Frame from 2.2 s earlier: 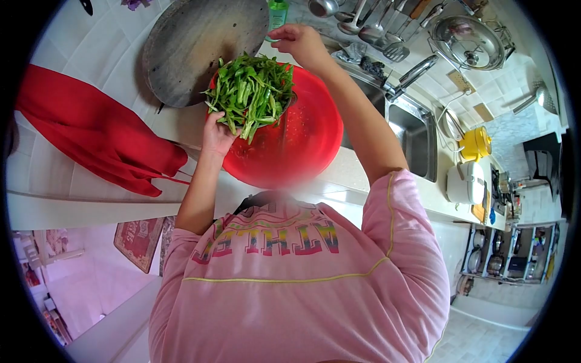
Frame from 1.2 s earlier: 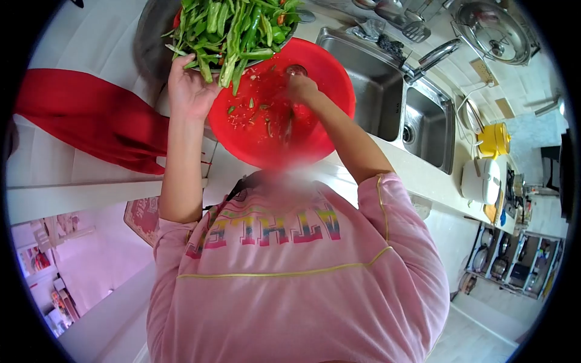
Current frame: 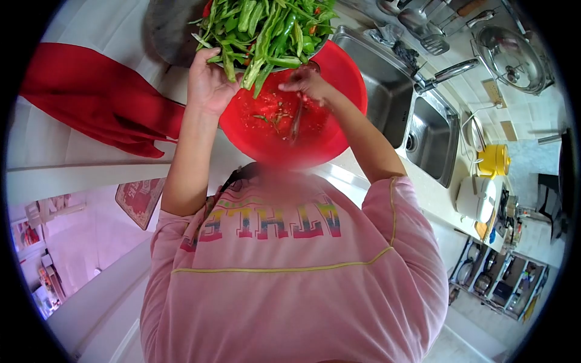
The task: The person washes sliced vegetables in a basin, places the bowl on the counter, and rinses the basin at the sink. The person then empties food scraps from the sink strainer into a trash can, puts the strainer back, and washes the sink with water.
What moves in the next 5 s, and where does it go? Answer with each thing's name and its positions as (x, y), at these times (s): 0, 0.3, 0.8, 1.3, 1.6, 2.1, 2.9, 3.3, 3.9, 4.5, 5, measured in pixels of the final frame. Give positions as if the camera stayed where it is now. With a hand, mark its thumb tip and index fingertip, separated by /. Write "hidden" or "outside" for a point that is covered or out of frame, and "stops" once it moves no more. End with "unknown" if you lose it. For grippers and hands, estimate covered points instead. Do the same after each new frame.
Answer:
metal bowl of sliced green peppers: (265, 29) (267, 33) (262, 34) (264, 38) (264, 47) (276, 72) (271, 72) (273, 73) (264, 24) (262, 19) (256, 27)
left hand: (217, 49)/(229, 40) (220, 54)/(230, 45) (217, 56)/(231, 46) (220, 61)/(230, 52) (221, 71)/(228, 63) (236, 91)/(244, 78) (235, 90)/(244, 79) (235, 92)/(244, 80) (209, 47)/(225, 32) (204, 46)/(223, 30) (206, 51)/(221, 38)
right hand: (282, 85)/(287, 85) (277, 122)/(279, 120) (270, 121)/(270, 121) (260, 137)/(258, 135) (302, 101)/(306, 100) (304, 27)/(309, 26) (283, 24)/(273, 20) (305, 10)/(301, 7) (295, 111)/(296, 108) (277, 78)/(278, 69) (285, 67)/(280, 70)

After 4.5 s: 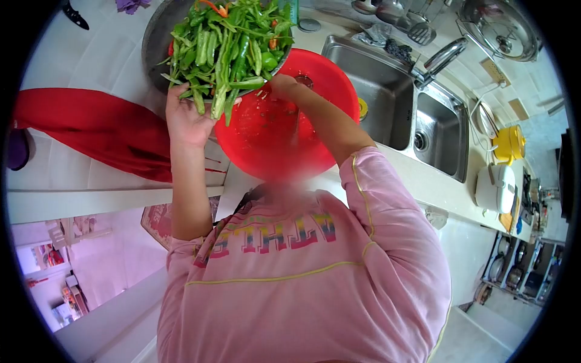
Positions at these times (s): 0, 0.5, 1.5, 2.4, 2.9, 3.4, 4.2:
metal bowl of sliced green peppers: (231, 49) (229, 56) (244, 56) (248, 73) (272, 97) (277, 101) (249, 49)
left hand: (185, 83)/(202, 65) (190, 86)/(203, 72) (203, 84)/(216, 73) (211, 102)/(221, 92) (239, 116)/(250, 107) (245, 118)/(254, 108) (204, 67)/(217, 58)
right hand: (273, 97)/(272, 89) (275, 85)/(271, 90) (292, 120)/(293, 111) (307, 95)/(308, 92) (260, 57)/(261, 50) (263, 76)/(247, 71) (291, 104)/(290, 98)

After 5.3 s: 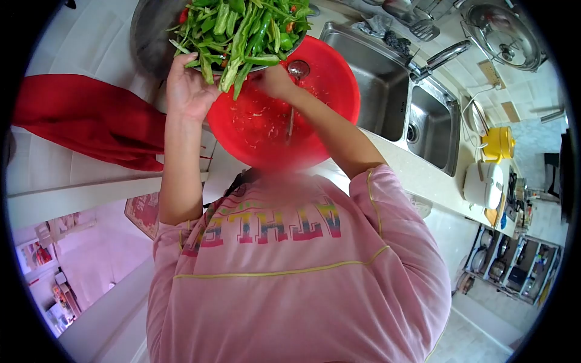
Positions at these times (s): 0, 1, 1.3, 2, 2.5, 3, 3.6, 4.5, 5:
metal bowl of sliced green peppers: (243, 31) (246, 38) (250, 39) (245, 44) (246, 48) (251, 53) stops
left hand: (195, 52)/(211, 43) (200, 61)/(213, 51) (205, 63)/(218, 53) (201, 69)/(215, 56) (203, 72)/(215, 60) (207, 75)/(220, 65) stops
right hand: (255, 79)/(253, 71) (299, 57)/(297, 53) (311, 72)/(310, 64) (302, 80)/(303, 75) (290, 96)/(290, 95) (270, 143)/(272, 140) (276, 147)/(276, 145) (291, 107)/(290, 108) (275, 134)/(273, 131)

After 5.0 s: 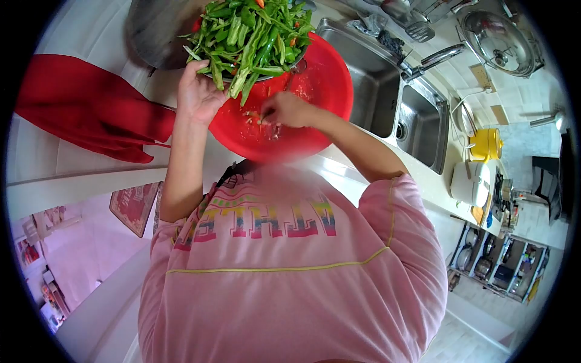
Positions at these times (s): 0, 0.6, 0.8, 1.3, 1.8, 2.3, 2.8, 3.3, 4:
metal bowl of sliced green peppers: (251, 40) (248, 54) (258, 65) (267, 70) (263, 65) (238, 59) (238, 72) (310, 97) (471, 178)
left hand: (206, 61)/(220, 54) (207, 79)/(215, 71) (219, 85)/(227, 74) (231, 86)/(242, 77) (221, 85)/(231, 73) (192, 87)/(204, 69) (189, 98)/(205, 78) (254, 118)/(265, 96) (444, 166)/(442, 157)
right hand: (268, 125)/(266, 122) (333, 57)/(335, 51) (317, 27)/(318, 22) (276, 33)/(272, 27) (350, 36)/(345, 32) (329, 74)/(327, 74) (329, 93)/(328, 86) (369, 156)/(356, 122) (461, 193)/(462, 179)

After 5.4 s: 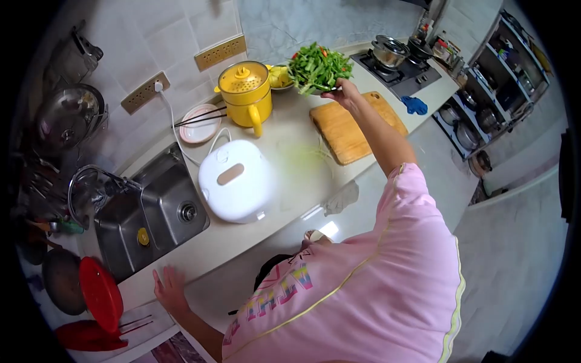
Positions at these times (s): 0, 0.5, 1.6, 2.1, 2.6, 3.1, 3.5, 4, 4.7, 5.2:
metal bowl of sliced green peppers: (320, 69) (331, 68) (314, 72) stops
red plastic basin: (100, 293) (100, 293) (100, 293) (100, 293) (100, 293) (100, 293) (104, 300) (101, 296) (98, 285) (98, 279)
small steel ladle: (110, 292) (110, 292) (110, 292) (110, 292) (105, 289) (96, 283) (97, 280) (111, 272) (119, 268) (122, 269)
left hand: (154, 284)/(153, 271) (199, 289)/(192, 275) outside/(162, 358) outside/(131, 356) (116, 359)/(115, 353) (96, 333)/(97, 328) (96, 322)/(96, 318) (84, 311)/(84, 308) (72, 291)/(73, 287) (69, 277)/(69, 272)
right hand: (334, 82)/(329, 83) (339, 79)/(335, 79) (257, 136)/(253, 133) (108, 309)/(109, 308) (110, 304)/(112, 302) (91, 276)/(91, 278) (90, 279)/(92, 280) (104, 272)/(105, 273) (113, 265)/(114, 266) (119, 265)/(119, 265)

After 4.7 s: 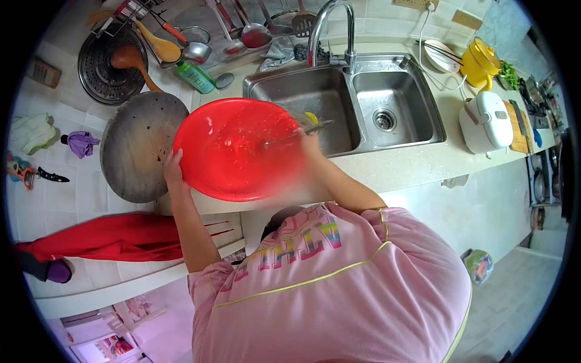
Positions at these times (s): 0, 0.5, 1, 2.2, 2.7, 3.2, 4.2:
red plastic basin: (240, 150) (248, 140) (256, 112) (284, 135) (291, 130) (315, 130) (300, 134)
small steel ladle: (295, 135) (297, 139) (315, 127) (317, 56) hidden hidden (330, 101)
left hand: (181, 148)/(181, 142) (194, 121)/(195, 114) (241, 89)/(235, 73) (235, 165)/(230, 157) (241, 162)/(238, 155) (252, 152)/(255, 145) (250, 153)/(248, 145)
right hand: (298, 128)/(295, 130) (308, 130)/(305, 131) (322, 119)/(317, 121) (309, 56)/(307, 55) (323, 55)/(324, 57) (337, 60)/(340, 56) (306, 90)/(303, 90)

